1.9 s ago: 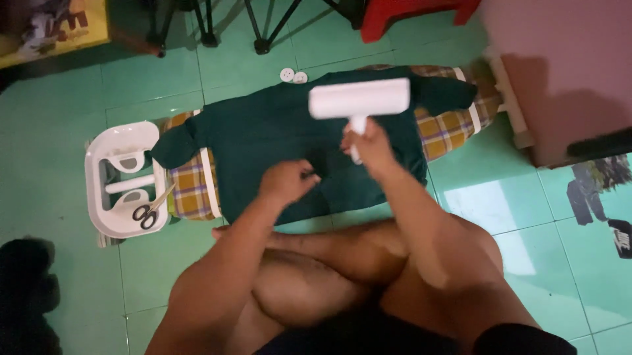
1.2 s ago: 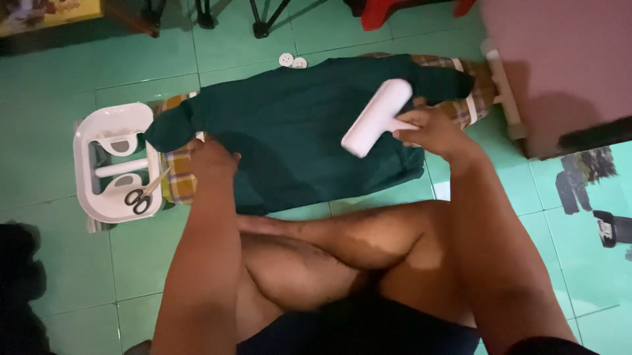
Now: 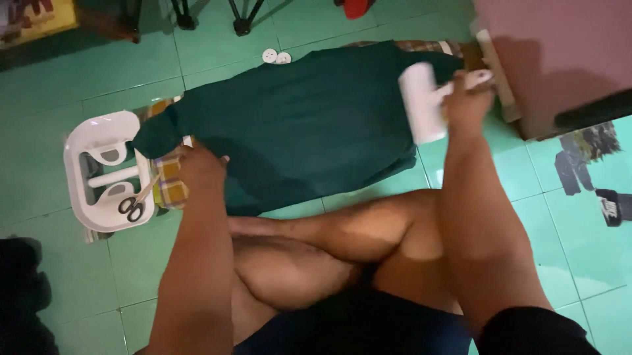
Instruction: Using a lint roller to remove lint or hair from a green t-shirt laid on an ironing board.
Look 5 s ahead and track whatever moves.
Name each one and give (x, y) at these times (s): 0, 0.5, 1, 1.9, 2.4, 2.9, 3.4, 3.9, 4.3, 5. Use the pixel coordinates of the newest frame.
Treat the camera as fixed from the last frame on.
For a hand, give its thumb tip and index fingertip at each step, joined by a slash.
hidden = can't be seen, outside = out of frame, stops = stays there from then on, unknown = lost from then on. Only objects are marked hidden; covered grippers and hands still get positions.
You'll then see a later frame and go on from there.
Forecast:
white lint roller: (428, 101) (367, 118) (511, 113) (474, 137) (473, 140) (462, 132) (485, 129) (423, 134) (421, 135) (422, 112)
dark green t-shirt: (301, 123) (301, 123) (301, 123) (302, 127) (302, 127) (297, 124) (300, 123) (292, 120) (291, 119) (292, 112)
left hand: (228, 160)/(191, 141) (226, 155)/(191, 136) (227, 156)/(190, 137) (204, 166)/(192, 173) (206, 166)/(194, 164) (194, 143)/(185, 144) (201, 134)/(193, 145) (192, 130)/(190, 139) (197, 127)/(196, 142) (183, 115)/(181, 123)
right hand: (456, 75)/(469, 80) (402, 80)/(400, 92) (471, 43)/(471, 53) (407, 124)/(425, 116) (419, 117)/(426, 116) (415, 103)/(424, 94) (422, 101)/(430, 101) (413, 83)/(415, 90) (400, 90)/(413, 101) (404, 63)/(417, 52)

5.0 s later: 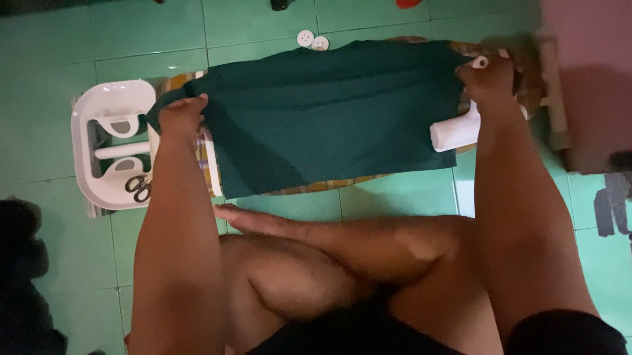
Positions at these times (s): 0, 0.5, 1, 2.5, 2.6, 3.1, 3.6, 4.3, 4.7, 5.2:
white lint roller: (466, 128) (458, 128) (446, 129) (399, 125) (400, 124) (399, 123) (400, 122) (366, 115) (463, 109) (407, 128)
left hand: (205, 95)/(201, 102) (212, 95)/(212, 102) (266, 151)/(263, 142) (298, 183)/(297, 138) (294, 181)/(297, 138) (299, 181)/(303, 143) (295, 195)/(307, 142) (298, 129)/(279, 97) (286, 129)/(261, 97) (284, 128)/(260, 97)
right hand: (457, 71)/(474, 60) (449, 66)/(460, 54) (481, 65)/(476, 82) (450, 98)/(432, 111) (450, 97)/(429, 111) (449, 97)/(445, 110) (448, 95)/(442, 108) (400, 96)/(404, 109) (494, 83)/(513, 99) (441, 107)/(449, 119)

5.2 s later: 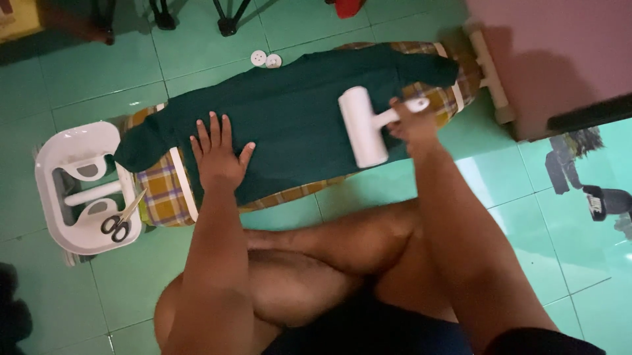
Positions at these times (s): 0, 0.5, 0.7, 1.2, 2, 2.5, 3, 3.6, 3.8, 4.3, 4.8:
white lint roller: (368, 125) (354, 101) (327, 115) (367, 101) (376, 109) (415, 115) (470, 96) (463, 70) (459, 66) (381, 99) (346, 112)
left hand: (252, 144)/(225, 119) (252, 142)/(225, 118) (251, 143)/(224, 117) (252, 142)/(225, 116) (253, 143)/(226, 118) (253, 141)/(227, 116) (220, 127)/(202, 114) (169, 112)/(170, 110) (176, 112)/(170, 109) (318, 158)/(311, 124) (275, 125)/(247, 99)
right hand: (394, 101)/(404, 111) (389, 84)/(399, 93) (358, 93)/(364, 104) (402, 75)/(408, 88) (417, 89)/(423, 108) (451, 90)/(457, 103) (408, 76)/(417, 80) (401, 62)/(409, 56) (399, 62)/(407, 58) (423, 53)/(429, 54) (376, 87)/(381, 96)

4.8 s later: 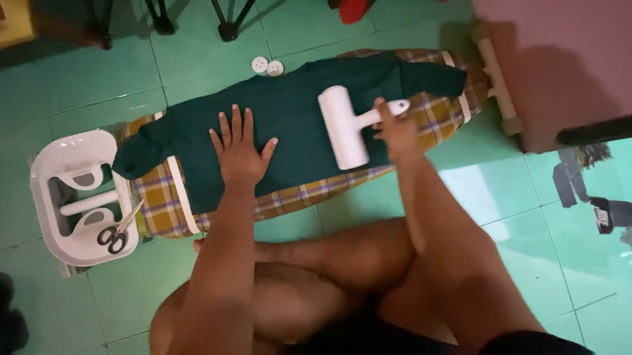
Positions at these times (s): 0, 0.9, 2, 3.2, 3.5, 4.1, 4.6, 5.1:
white lint roller: (349, 125) (344, 135) (412, 136) (358, 106) (370, 104) (329, 123) (416, 106) (362, 134)
left hand: (276, 139)/(248, 112) (269, 146)/(238, 125) stops
right hand: (380, 100)/(385, 110) (382, 117)/(378, 120) (440, 136)/(448, 118) (385, 109)/(402, 91) (405, 86)/(412, 96) (368, 97)/(371, 105) (445, 79)/(455, 92) (406, 106)/(400, 112)

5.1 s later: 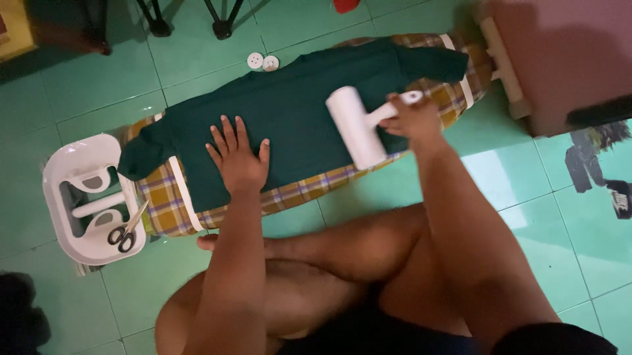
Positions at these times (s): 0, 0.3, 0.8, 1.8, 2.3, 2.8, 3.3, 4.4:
white lint roller: (361, 125) (400, 106) (353, 119) (383, 118) (392, 97) (313, 142) (367, 118) (359, 102)
right hand: (406, 94)/(401, 101) (430, 75)/(446, 83) (380, 95)/(388, 103) (414, 87)/(416, 95) (431, 75)/(442, 73) (331, 121)/(333, 123) (392, 98)/(394, 99) (383, 79)/(390, 83)

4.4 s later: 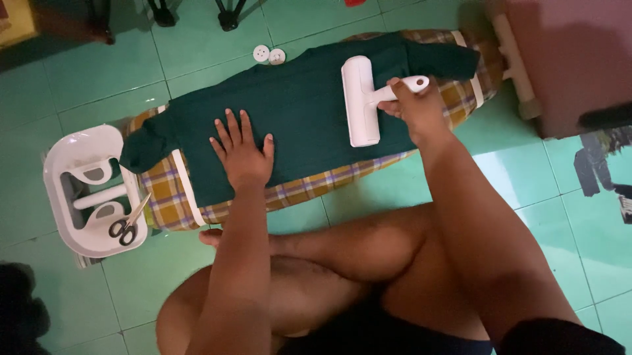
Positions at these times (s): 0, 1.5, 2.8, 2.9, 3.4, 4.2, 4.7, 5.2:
white lint roller: (366, 100) (405, 88) (361, 132) (384, 130) (345, 116) (353, 114) (401, 107) (351, 134)
right hand: (393, 77)/(399, 81) (426, 63)/(440, 71) (385, 136)/(397, 114) (410, 119)/(419, 107) (398, 107)/(388, 100) (394, 90)/(389, 102) (432, 81)/(432, 98) (374, 111)/(375, 115)

